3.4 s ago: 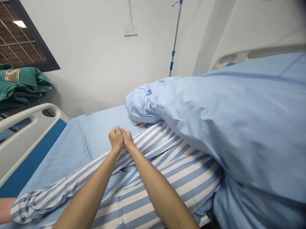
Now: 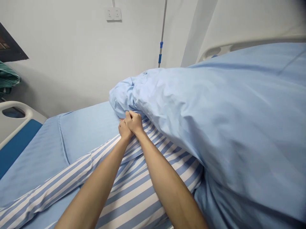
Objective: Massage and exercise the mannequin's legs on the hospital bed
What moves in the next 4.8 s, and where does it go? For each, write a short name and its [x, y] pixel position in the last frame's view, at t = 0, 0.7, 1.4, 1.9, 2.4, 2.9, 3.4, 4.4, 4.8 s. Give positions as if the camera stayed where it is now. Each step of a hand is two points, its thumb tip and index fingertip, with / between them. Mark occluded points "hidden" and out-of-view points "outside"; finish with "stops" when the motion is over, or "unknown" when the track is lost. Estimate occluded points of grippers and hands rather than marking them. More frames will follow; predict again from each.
mannequin's right leg in striped pajamas: [86, 167] [84, 169] [94, 165] [83, 177] [75, 177] [55, 191] [61, 185] stops
right hand: [128, 113]/[130, 120] [133, 112]/[135, 119] [134, 115]/[136, 121] [129, 122]/[131, 126] outside/[5, 198] outside/[1, 206] [5, 187]/[12, 196] [10, 186]/[16, 196] [18, 178]/[25, 188]

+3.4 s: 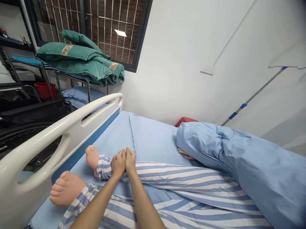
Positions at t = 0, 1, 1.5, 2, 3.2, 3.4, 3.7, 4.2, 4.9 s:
left hand: [123, 150]/[125, 156] [130, 148]/[131, 157] [132, 150]/[133, 157] [132, 150]/[134, 153] [138, 150]/[140, 156] [139, 150]/[141, 155] [140, 151]/[141, 157] [145, 148]/[147, 156] [149, 151]/[149, 156]
right hand: [127, 147]/[126, 156] [132, 149]/[130, 157] [136, 148]/[134, 156] [134, 149]/[133, 158] [142, 149]/[140, 157] [142, 149]/[140, 157] [145, 151]/[143, 159] [152, 149]/[150, 157] [153, 151]/[149, 158]

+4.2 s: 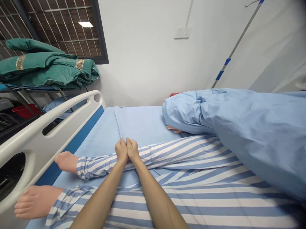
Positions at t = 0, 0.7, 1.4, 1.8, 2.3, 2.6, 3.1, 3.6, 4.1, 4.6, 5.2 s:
left hand: [123, 138]/[126, 145] [127, 140]/[131, 145] [134, 135]/[137, 142] [136, 137]/[140, 142] [138, 136]/[141, 142] [143, 133]/[146, 139] [144, 137]/[147, 142] [148, 136]/[150, 143] [151, 135]/[152, 144] [148, 136]/[149, 144] [146, 136]/[147, 145]
right hand: [128, 137]/[128, 146] [130, 138]/[129, 146] [141, 134]/[141, 141] [140, 133]/[140, 140] [141, 136]/[139, 143] [149, 131]/[148, 139] [148, 131]/[147, 139] [152, 132]/[151, 141] [155, 132]/[154, 140] [154, 133]/[153, 142] [150, 148]/[148, 147]

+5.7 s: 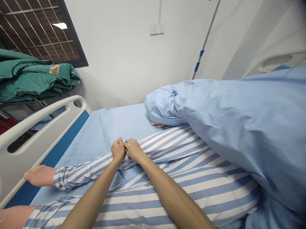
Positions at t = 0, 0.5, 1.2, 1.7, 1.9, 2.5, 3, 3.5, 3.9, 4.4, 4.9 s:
mannequin's right leg in striped pajamas: [122, 158] [121, 159] [120, 158] [123, 156] [124, 156] [124, 157] [126, 156] stops
left hand: [121, 138]/[122, 146] [130, 136]/[133, 141] [137, 132]/[141, 138] [141, 132]/[144, 138] [144, 125]/[148, 130] [148, 129]/[151, 135] [151, 127]/[152, 133] [159, 125]/[161, 132] [160, 126]/[162, 133] [167, 121]/[170, 126] [167, 124]/[170, 127]
right hand: [126, 147]/[125, 149] [131, 135]/[132, 140] [139, 129]/[140, 135] [143, 130]/[143, 138] [148, 125]/[148, 132] [150, 124]/[151, 131] [154, 125]/[154, 133] [162, 121]/[158, 125] [164, 122]/[161, 127] [173, 117]/[171, 123] [175, 118]/[171, 123]

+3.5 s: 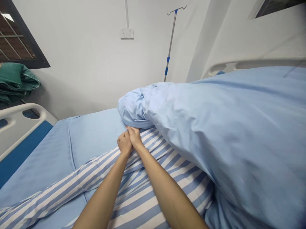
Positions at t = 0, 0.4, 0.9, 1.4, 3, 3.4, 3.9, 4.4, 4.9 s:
mannequin's right leg in striped pajamas: [88, 176] [88, 176] [90, 175] [91, 175] [75, 185] [69, 188] [73, 189] [79, 184] [79, 185]
left hand: [127, 132]/[130, 139] [128, 133]/[131, 139] [136, 127]/[139, 131] [136, 129]/[140, 132] [15, 207]/[26, 201] outside/[9, 196] [26, 189]/[35, 189] [32, 185]/[42, 185] [45, 175]/[53, 177]
right hand: [129, 127]/[127, 132] [132, 127]/[130, 133] [141, 122]/[140, 128] [142, 122]/[140, 127] [2, 197]/[8, 208] [13, 190]/[16, 202] [20, 184]/[22, 195] [27, 182]/[32, 193] [42, 169]/[47, 178]

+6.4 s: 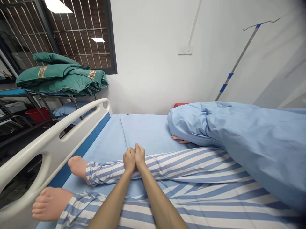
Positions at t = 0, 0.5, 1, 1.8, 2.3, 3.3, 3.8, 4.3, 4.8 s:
mannequin's right leg in striped pajamas: [146, 167] [146, 166] [148, 166] [147, 167] [151, 165] [151, 166] [150, 164] [150, 164] [155, 165]
left hand: [132, 149]/[136, 154] [133, 150]/[136, 155] [140, 144]/[142, 149] [142, 147]/[145, 152] [150, 142]/[153, 149] [160, 144]/[163, 151] [161, 145]/[164, 151] [163, 145]/[165, 151] [174, 140]/[176, 147]
right hand: [136, 143]/[136, 151] [137, 147]/[137, 155] [145, 144]/[143, 151] [147, 145]/[147, 153] [147, 140]/[146, 150] [164, 142]/[162, 149] [167, 140]/[167, 148] [168, 143]/[168, 151] [181, 138]/[178, 146]

